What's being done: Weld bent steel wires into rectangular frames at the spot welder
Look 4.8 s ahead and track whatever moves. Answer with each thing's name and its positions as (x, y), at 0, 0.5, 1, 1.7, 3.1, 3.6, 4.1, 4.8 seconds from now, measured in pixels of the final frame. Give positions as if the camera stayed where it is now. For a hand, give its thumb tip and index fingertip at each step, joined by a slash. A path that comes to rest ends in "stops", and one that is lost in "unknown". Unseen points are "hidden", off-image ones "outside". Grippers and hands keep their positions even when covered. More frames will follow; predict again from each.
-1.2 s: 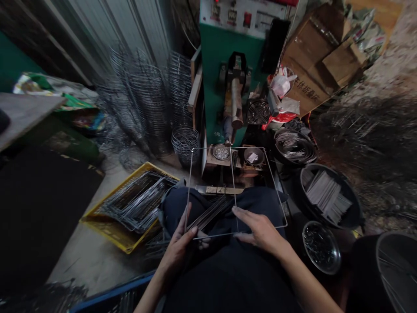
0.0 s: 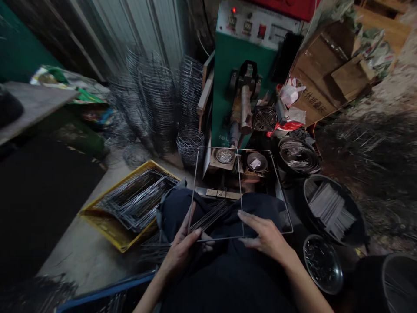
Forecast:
rectangular steel wire frame: (240, 193) (239, 191) (238, 143) (233, 129) hidden hidden (238, 170) (235, 161)
short straight steel rod: (240, 192) (241, 190) (240, 142) (232, 127) hidden hidden (237, 177) hidden
left hand: (202, 228)/(191, 209) (206, 230)/(194, 210) (213, 165)/(204, 152) (210, 147)/(202, 138) unknown
right hand: (244, 240)/(237, 213) (245, 240)/(239, 213) (245, 160)/(247, 149) (233, 137)/(237, 141) (331, 229)/(328, 229) (319, 249)/(318, 248) (315, 224)/(314, 225) (243, 165)/(242, 171)

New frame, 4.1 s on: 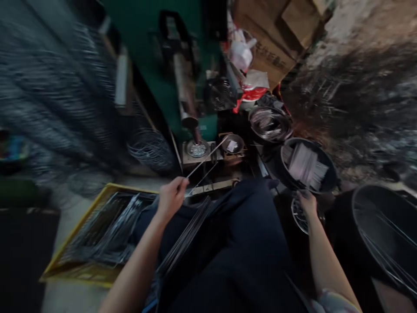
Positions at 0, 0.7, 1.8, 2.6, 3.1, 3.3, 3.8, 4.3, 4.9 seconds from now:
rectangular steel wire frame: (205, 168) (195, 160) (188, 154) (186, 152) (191, 145) (193, 144) (195, 142) (196, 155) (1, 282)
left hand: (187, 181)/(188, 184) (180, 182)/(184, 187) (176, 177)/(182, 181) (175, 174)/(181, 180) (178, 170)/(183, 178) (177, 165)/(181, 173) (177, 161)/(183, 168) (179, 174)/(182, 179) (18, 286)/(38, 277)
right hand: (295, 188)/(294, 189) (207, 161)/(210, 166) (194, 152)/(199, 156) (193, 150)/(199, 154) (197, 147)/(200, 150) (199, 144)/(202, 148) (199, 142)/(202, 147) (231, 180)/(232, 182) (233, 184)/(236, 181)

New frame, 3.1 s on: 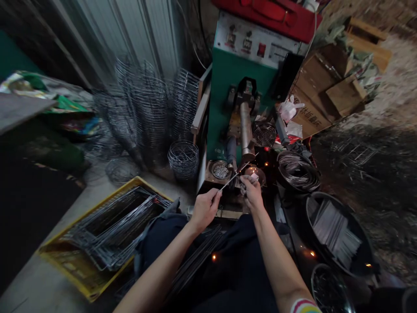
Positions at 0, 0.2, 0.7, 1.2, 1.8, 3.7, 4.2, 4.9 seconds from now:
rectangular steel wire frame: (237, 174) (238, 173) (240, 172) (238, 184) (43, 242) hidden hidden hidden
rectangular steel wire frame: hidden hidden hidden hidden hidden hidden (265, 214) (210, 261)
left hand: (221, 193)/(221, 201) (221, 188)/(220, 196) (222, 185)/(223, 191) (219, 196)/(218, 202) (50, 253)/(63, 250) (185, 237)/(179, 246) (261, 241)/(256, 245) outside/(155, 280)
right hand: (241, 177)/(241, 180) (243, 175)/(242, 178) (243, 173)/(242, 178) (261, 220)/(260, 222) (260, 224)/(261, 222) unknown

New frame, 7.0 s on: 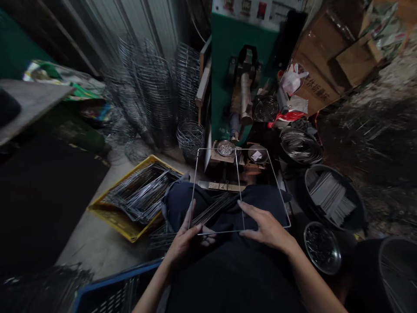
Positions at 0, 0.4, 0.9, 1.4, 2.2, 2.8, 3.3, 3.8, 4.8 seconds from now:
rectangular steel wire frame: (238, 190) (242, 188) (244, 183) (239, 167) (236, 117) (230, 135) (238, 178) (243, 160) (245, 159)
short straight steel rod: (240, 189) (241, 185) (243, 182) (241, 166) (233, 115) (231, 133) (242, 191) (240, 173) (241, 166)
left hand: (203, 224)/(193, 204) (207, 223)/(195, 203) (211, 219)/(199, 198) (213, 201)/(204, 183) (213, 138)/(210, 128) (210, 164)/(202, 149) unknown
right hand: (244, 233)/(239, 202) (248, 233)/(240, 201) (249, 228)/(242, 197) (244, 205)/(242, 181) (242, 142)/(244, 132) (270, 150)/(266, 155) (315, 210)/(307, 209) (311, 239)/(311, 238) (251, 164)/(249, 167)

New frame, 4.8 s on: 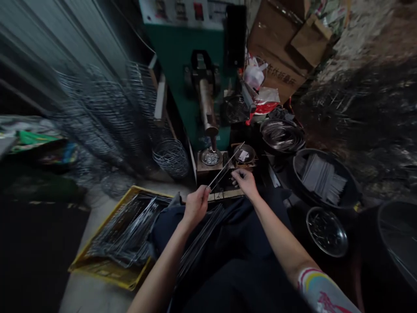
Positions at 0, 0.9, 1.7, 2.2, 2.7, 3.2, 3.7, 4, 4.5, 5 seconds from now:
rectangular steel wire frame: (225, 170) (217, 160) (215, 159) (214, 160) (213, 161) (219, 152) (218, 151) (223, 154) (117, 236) (129, 229)
left hand: (209, 189)/(211, 193) (199, 183)/(203, 187) (198, 178)/(202, 183) (198, 179)/(201, 185) (198, 178)/(202, 183) (200, 172)/(204, 178) (201, 167)/(204, 173) (202, 174)/(204, 179) (54, 265)/(70, 257) (129, 259)/(134, 258)
right hand: (232, 172)/(233, 175) (214, 158)/(216, 163) (214, 154)/(216, 159) (213, 155)/(216, 160) (213, 154)/(216, 159) (216, 152)/(219, 159) (218, 148)/(220, 156) (236, 173)/(239, 179) (246, 191)/(249, 189) (245, 189)/(248, 188)

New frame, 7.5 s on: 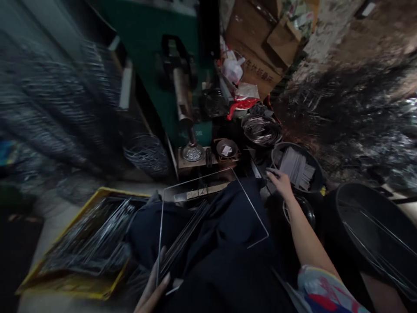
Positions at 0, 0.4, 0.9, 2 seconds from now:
rectangular steel wire frame: hidden (177, 215) (192, 205) (203, 197)
short straight steel rod: hidden (259, 169) (221, 189) (200, 197)
right hand: (270, 172)/(269, 168) (261, 196)/(260, 177) (234, 229)/(222, 204) (218, 242)/(202, 217)

